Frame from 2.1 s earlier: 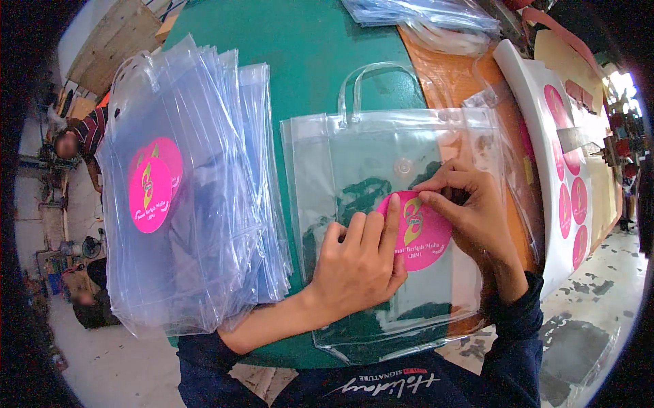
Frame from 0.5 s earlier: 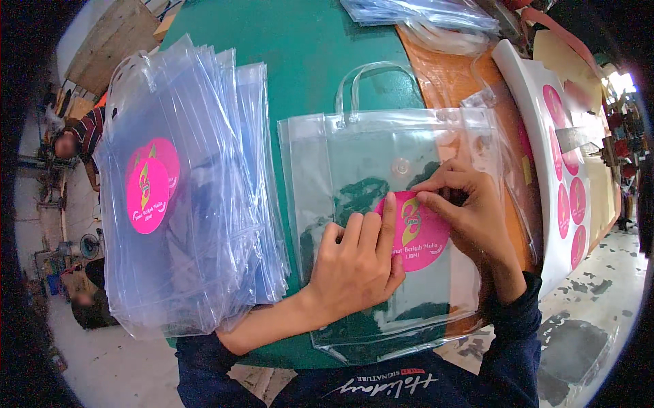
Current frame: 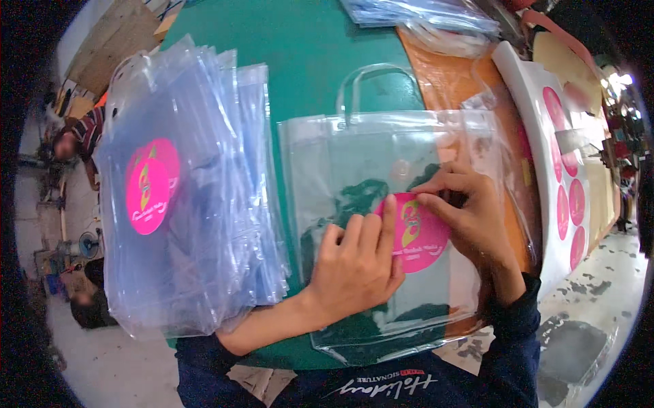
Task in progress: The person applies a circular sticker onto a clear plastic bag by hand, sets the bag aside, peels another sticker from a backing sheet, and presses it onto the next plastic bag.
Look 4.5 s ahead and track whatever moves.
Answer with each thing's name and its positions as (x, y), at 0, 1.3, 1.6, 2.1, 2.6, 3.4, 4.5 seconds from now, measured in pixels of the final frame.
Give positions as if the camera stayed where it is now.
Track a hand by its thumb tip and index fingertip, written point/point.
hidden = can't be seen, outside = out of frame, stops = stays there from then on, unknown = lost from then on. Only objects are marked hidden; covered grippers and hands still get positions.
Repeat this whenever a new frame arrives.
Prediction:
left hand: (394, 257)/(388, 196) (394, 257)/(397, 199) (394, 253)/(394, 196) (393, 254)/(391, 194) (393, 255)/(398, 213) (395, 219)/(399, 185) (403, 192)/(403, 184)
right hand: (421, 195)/(418, 188) (422, 197)/(418, 190) (423, 195)/(419, 188) (423, 195)/(420, 189) (422, 194)/(419, 189) (419, 193)/(418, 185) (475, 202)/(486, 227)

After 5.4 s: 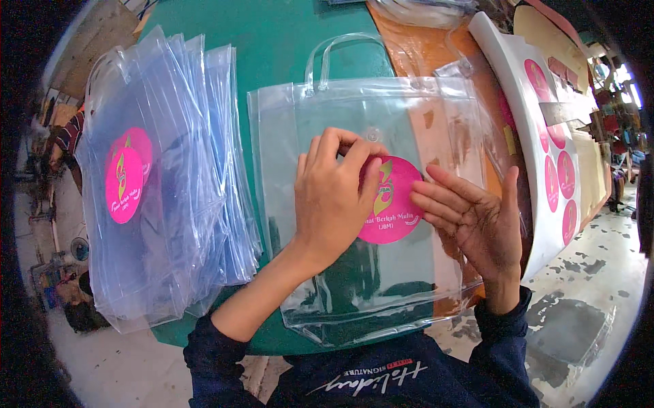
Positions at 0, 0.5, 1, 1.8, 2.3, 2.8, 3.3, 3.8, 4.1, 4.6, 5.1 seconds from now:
left hand: (375, 160)/(376, 149) (375, 160)/(376, 152) (373, 163)/(376, 151) (366, 166)/(377, 150) (357, 171)/(378, 150) (355, 167)/(379, 146) (348, 164)/(355, 118) (323, 158)/(293, 99) (320, 159)/(291, 102) (315, 156)/(290, 103) (323, 141)/(293, 104)
right hand: (520, 161)/(428, 167) (465, 182)/(440, 186) (418, 183)/(404, 165) (402, 218)/(391, 195) (394, 216)/(382, 190) (399, 203)/(387, 179) (384, 229)/(372, 186) (370, 219)/(357, 167) (385, 178)/(370, 156) (380, 184)/(358, 165) (365, 210)/(343, 188)

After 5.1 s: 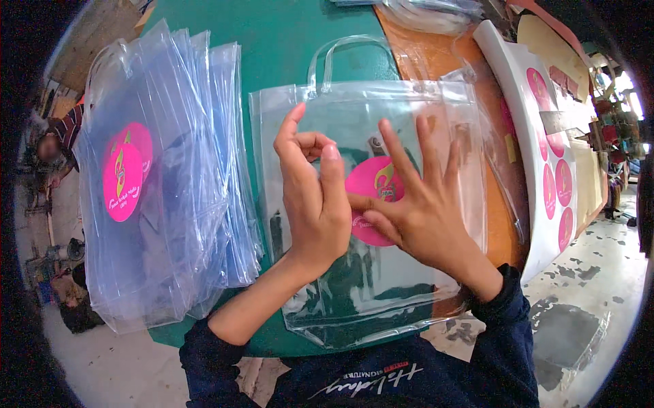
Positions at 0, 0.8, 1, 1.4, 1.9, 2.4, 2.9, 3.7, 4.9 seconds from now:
round pink sticker: (384, 201) (385, 201) (381, 199) (380, 199) (385, 202) (383, 217) stops
left hand: (329, 145)/(299, 106) (329, 141)/(308, 105) (310, 143)/(304, 108) (292, 148)/(300, 107) (397, 211)/(382, 146) (355, 358)/(370, 301) (339, 349)/(373, 307) (341, 352)/(374, 311) unknown
right hand: (367, 214)/(346, 192) (393, 209)/(380, 187) (369, 218)/(350, 199) (356, 219)/(340, 197) (402, 172)/(394, 141) (474, 200)/(495, 167) (409, 245)/(402, 216) (410, 227)/(400, 205) (423, 215)/(417, 191)

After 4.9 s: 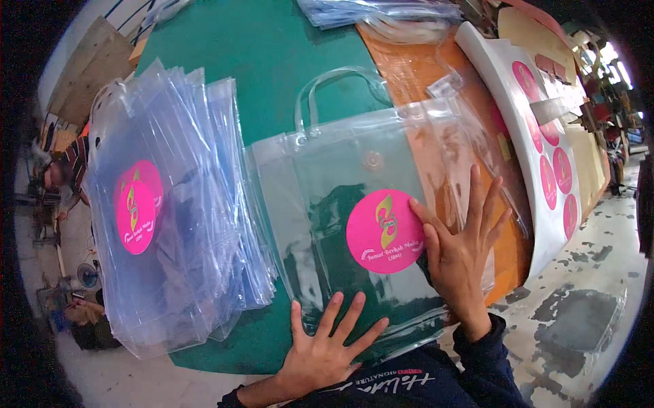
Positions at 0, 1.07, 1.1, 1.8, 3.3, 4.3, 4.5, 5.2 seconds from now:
right hand: (425, 224)/(417, 201) (428, 224)/(418, 205) (427, 224)/(418, 205) (438, 222)/(430, 206) (434, 236)/(434, 209) (431, 240)/(430, 215) (432, 238)/(429, 217) (424, 247)/(428, 222)

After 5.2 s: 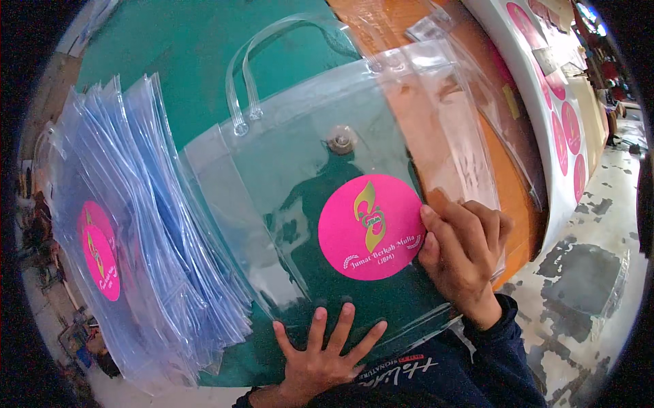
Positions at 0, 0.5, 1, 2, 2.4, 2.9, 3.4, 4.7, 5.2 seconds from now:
round pink sticker: (372, 226) (372, 226) (372, 226) (380, 242) (383, 241) (371, 231) (364, 221) (363, 221) (367, 208)
left hand: (365, 351)/(379, 321) (367, 358)/(377, 322) (400, 382)/(388, 312) (397, 301)/(402, 260) (397, 300)/(401, 259) (382, 295)/(392, 246) unknown
right hand: (424, 234)/(427, 205) (436, 219)/(435, 196) (456, 204)/(451, 189) (423, 216)/(471, 155) (435, 211)/(469, 157) (438, 213)/(456, 161) (419, 226)/(411, 196) (424, 223)/(419, 202) (483, 199)/(486, 162)

